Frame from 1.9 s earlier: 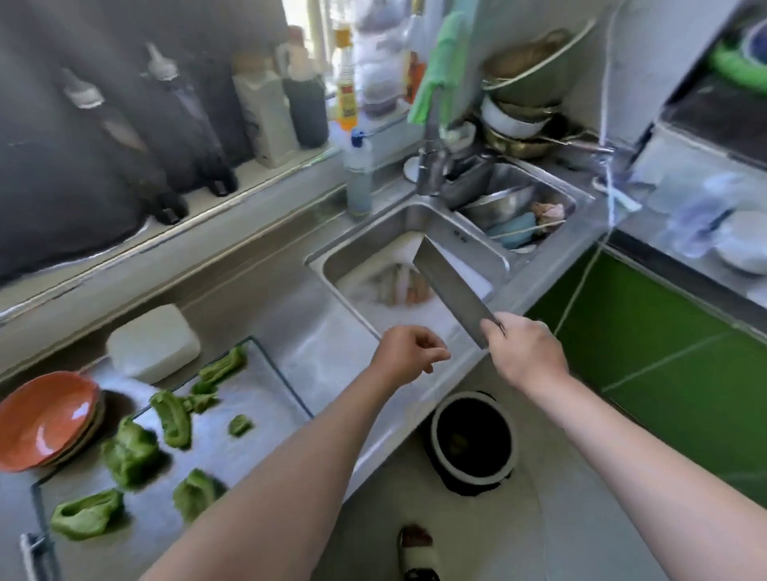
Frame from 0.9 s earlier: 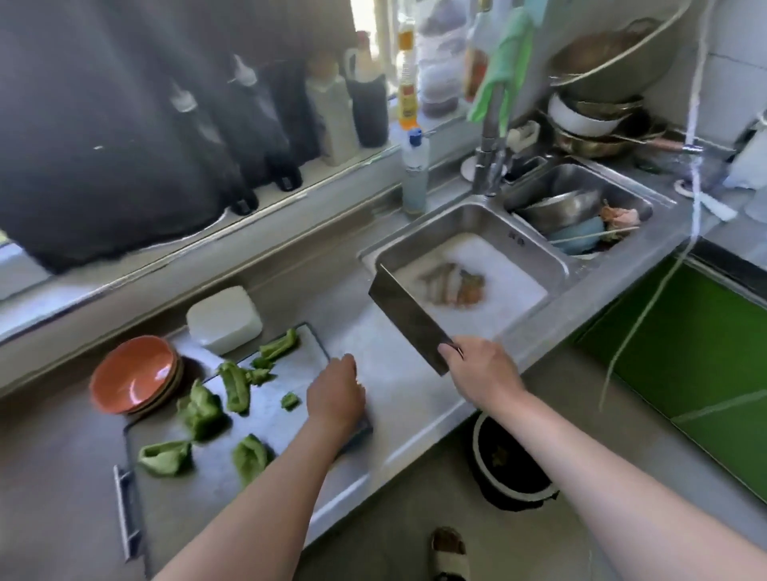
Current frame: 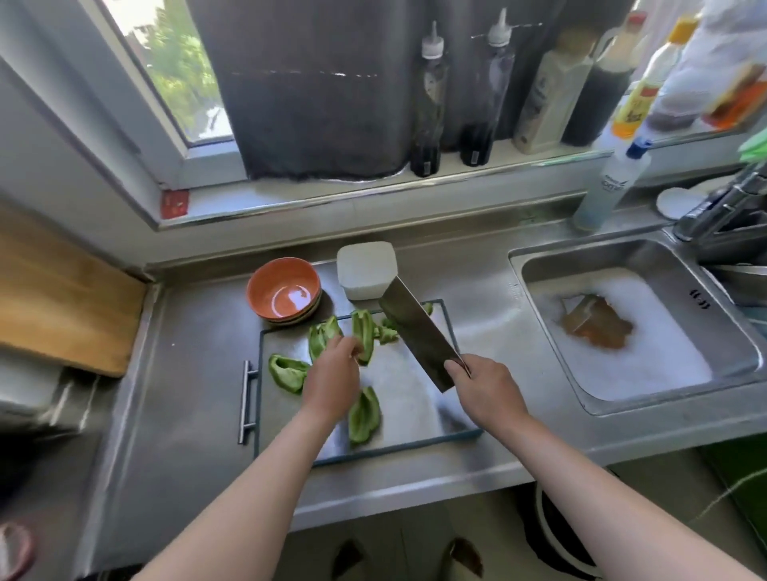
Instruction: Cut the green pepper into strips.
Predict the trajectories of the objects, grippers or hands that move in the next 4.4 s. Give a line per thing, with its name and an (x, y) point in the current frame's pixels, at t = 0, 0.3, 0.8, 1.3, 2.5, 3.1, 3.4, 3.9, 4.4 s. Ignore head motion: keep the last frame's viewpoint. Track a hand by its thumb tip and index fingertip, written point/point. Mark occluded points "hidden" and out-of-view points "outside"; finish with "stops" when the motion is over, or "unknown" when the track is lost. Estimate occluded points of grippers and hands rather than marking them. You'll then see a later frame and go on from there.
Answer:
steel cleaver: (424, 339) (392, 359) (395, 379) (399, 387) (416, 361) (409, 350) (384, 361) (385, 387) (391, 410)
green pepper section: (364, 414) (364, 413) (377, 410) (375, 413) (379, 379) (339, 377) (342, 399) stops
left hand: (346, 360)/(361, 354) (347, 423)/(360, 406) (340, 424)/(359, 396) (370, 422)/(371, 394) (380, 402)/(384, 363) (327, 374)/(331, 369) (322, 399)/(326, 390) (347, 412)/(337, 387) (322, 409)/(328, 393)
right hand: (452, 359)/(454, 383) (422, 381)/(429, 408) (425, 402)/(433, 434) (427, 414)/(435, 447) (442, 386)/(442, 414) (434, 376)/(432, 400) (414, 385)/(419, 412) (417, 406)/(430, 433) (421, 428)/(439, 449)

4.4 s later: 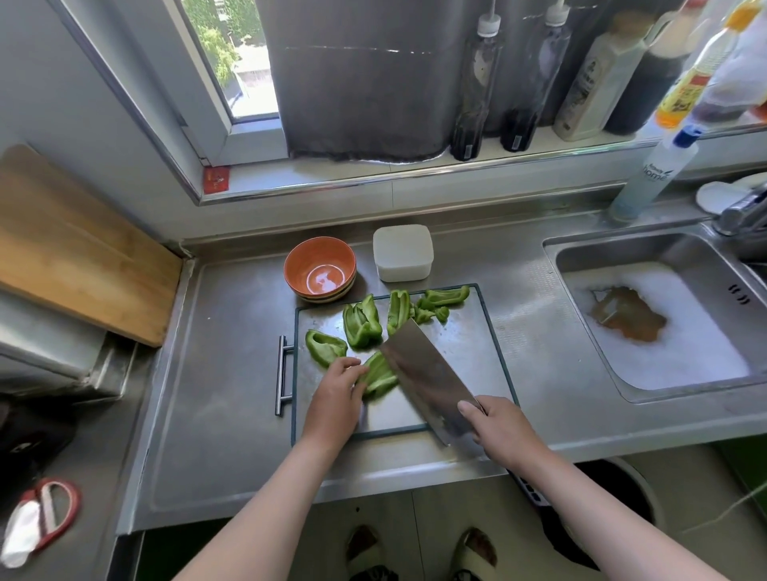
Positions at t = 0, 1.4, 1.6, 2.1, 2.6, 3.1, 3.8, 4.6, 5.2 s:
steel cleaver: (433, 387) (439, 378) (443, 381) (444, 385) (447, 386) (440, 387) (439, 391) (436, 393) (441, 401)
green pepper section: (379, 376) (396, 382) (399, 384) (398, 383) (400, 385) (398, 385) (396, 392) (396, 393) (402, 397)
left hand: (361, 384)/(367, 369) (387, 372)/(387, 368) (390, 377)/(390, 372) (387, 378)/(387, 373) (389, 379)/(391, 375) (388, 377)/(391, 373) (378, 385)/(377, 377) (383, 384)/(382, 383) (386, 384)/(387, 381)
right hand: (462, 405)/(482, 425) (463, 394)/(466, 413) (467, 398)/(467, 415) (468, 403)/(467, 421) (470, 402)/(471, 417) (464, 405)/(466, 419) (461, 410)/(461, 422) (458, 412)/(454, 425) (461, 423)/(455, 432)

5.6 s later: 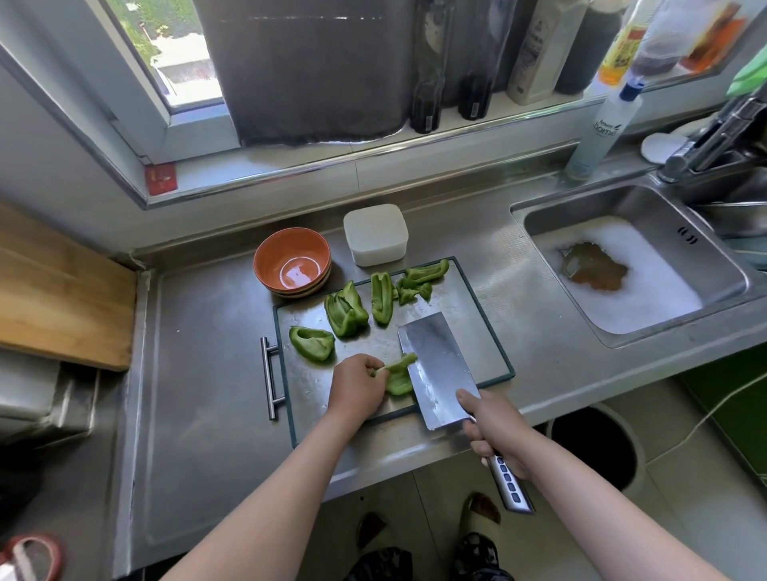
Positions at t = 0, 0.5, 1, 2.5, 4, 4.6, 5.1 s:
steel cleaver: (439, 375) (439, 370) (434, 363) (447, 337) (433, 372) stops
green pepper section: (398, 379) (400, 378) (398, 377) (393, 381) (369, 359) stops
left hand: (383, 370)/(386, 372) (387, 370)/(386, 369) (385, 370)/(386, 372) (374, 370)/(376, 352) (367, 372)/(367, 372) (369, 378)/(369, 380) (370, 380)/(370, 380)
right hand: (460, 395)/(451, 406) (462, 389)/(456, 402) (453, 381)/(448, 394) (471, 350)/(485, 366) (461, 382)/(480, 398) (475, 381)/(493, 400) (470, 378)/(485, 397)

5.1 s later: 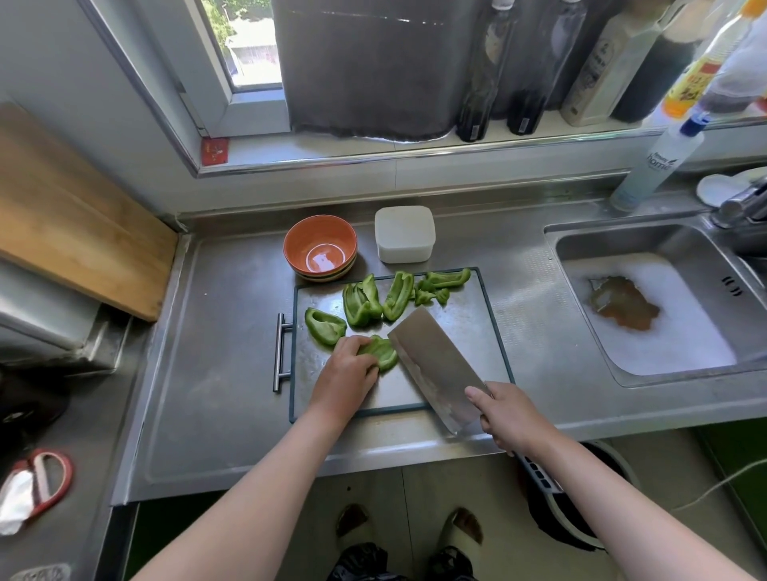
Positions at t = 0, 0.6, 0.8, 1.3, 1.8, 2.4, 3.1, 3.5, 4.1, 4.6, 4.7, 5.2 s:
steel cleaver: (440, 375) (439, 383) (440, 390) (430, 392) (423, 399) (416, 415) (414, 423) (417, 423) (420, 417) (442, 379) (439, 377) (423, 383)
green pepper section: (379, 352) (377, 353) (377, 354) (374, 353) (372, 354) (374, 359) (377, 370) (378, 374) (377, 376) (393, 388) (393, 388) (384, 394)
left hand: (373, 372)/(373, 372) (374, 371)/(375, 367) (374, 374)/(373, 368) (375, 373)/(374, 366) (370, 368)/(373, 365) (371, 370)/(372, 366) (365, 369)/(369, 364) (365, 370)/(371, 365) (369, 377)/(372, 373) (383, 380)/(397, 351) (382, 371)/(388, 355) (380, 378)/(383, 381)
right hand: (470, 388)/(481, 409) (466, 396)/(469, 418) (467, 404)/(467, 421) (457, 405)/(452, 422) (446, 416)/(438, 431) (436, 437)/(426, 447) (432, 446)/(420, 450) (436, 446)/(426, 451) (444, 439)/(440, 460) (459, 402)/(450, 418) (454, 400)/(444, 418) (432, 403)/(423, 418)

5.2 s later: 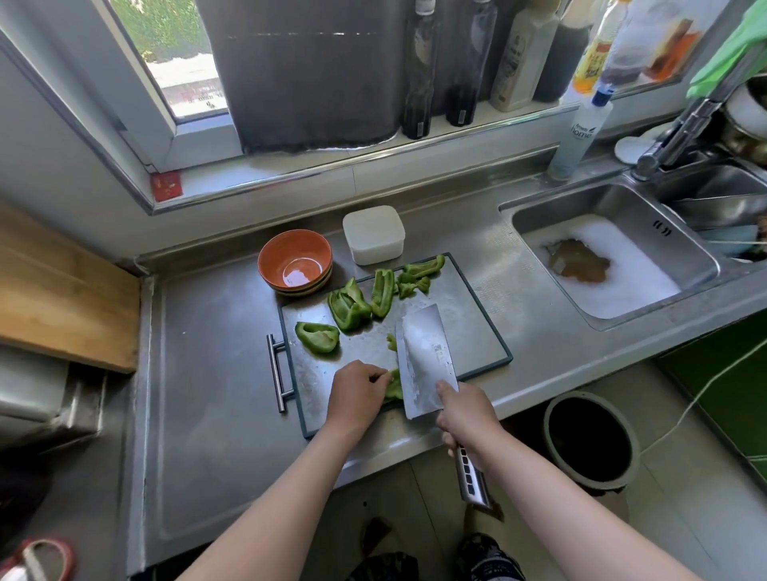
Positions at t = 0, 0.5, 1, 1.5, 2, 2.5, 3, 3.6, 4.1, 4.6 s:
steel cleaver: (428, 365) (429, 369) (445, 334) (437, 329) (432, 330) (423, 320) (449, 294) (447, 274) (443, 277) (458, 281)
green pepper section: (393, 386) (398, 388) (409, 377) (409, 379) (409, 381) (406, 379) (409, 372) (419, 376) stops
small green pepper scrap: (392, 341) (392, 341) (392, 341) (392, 341) (392, 341) (392, 341) (392, 341) hidden hidden (417, 329)
left hand: (386, 371)/(388, 374) (395, 376)/(398, 380) (400, 362)/(401, 351) (399, 366)/(402, 365) (398, 366)/(397, 366) (394, 357)/(393, 363) (383, 336)/(385, 331) (410, 381)/(411, 360) (390, 340)/(391, 335) (419, 335)/(411, 326)
right hand: (441, 381)/(435, 398) (444, 385)/(443, 396) (457, 357)/(453, 370) (447, 347)/(439, 367) (441, 346)/(435, 369) (434, 342)/(428, 364) (462, 315)/(453, 336) (466, 292)/(469, 317) (462, 295)/(469, 319) (479, 299)/(486, 323)

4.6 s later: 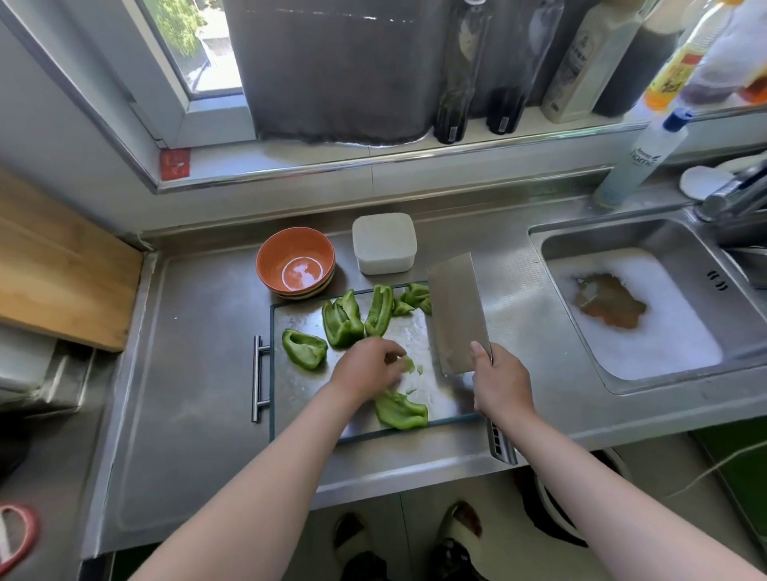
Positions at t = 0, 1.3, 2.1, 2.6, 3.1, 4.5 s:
steel cleaver: (460, 319) (385, 350) (377, 383) (374, 381) (394, 362) (449, 289)
green pepper section: (401, 411) (380, 391) (380, 385) (383, 392) (360, 404) (366, 405)
green pepper strip: hidden hidden hidden (381, 376) (381, 376) (430, 314)
small green pepper scrap: (406, 363) hidden (430, 353) stops
left hand: (409, 368)/(403, 355) (377, 412)/(379, 406) (376, 412)/(383, 393) (373, 414)/(381, 402) (348, 416)/(354, 396) (404, 317)/(402, 310)
right hand: (480, 344)/(482, 372) (425, 370)/(414, 369) (418, 390)/(430, 397) (419, 394)/(430, 404) (434, 369)/(441, 388) (483, 309)/(486, 331)

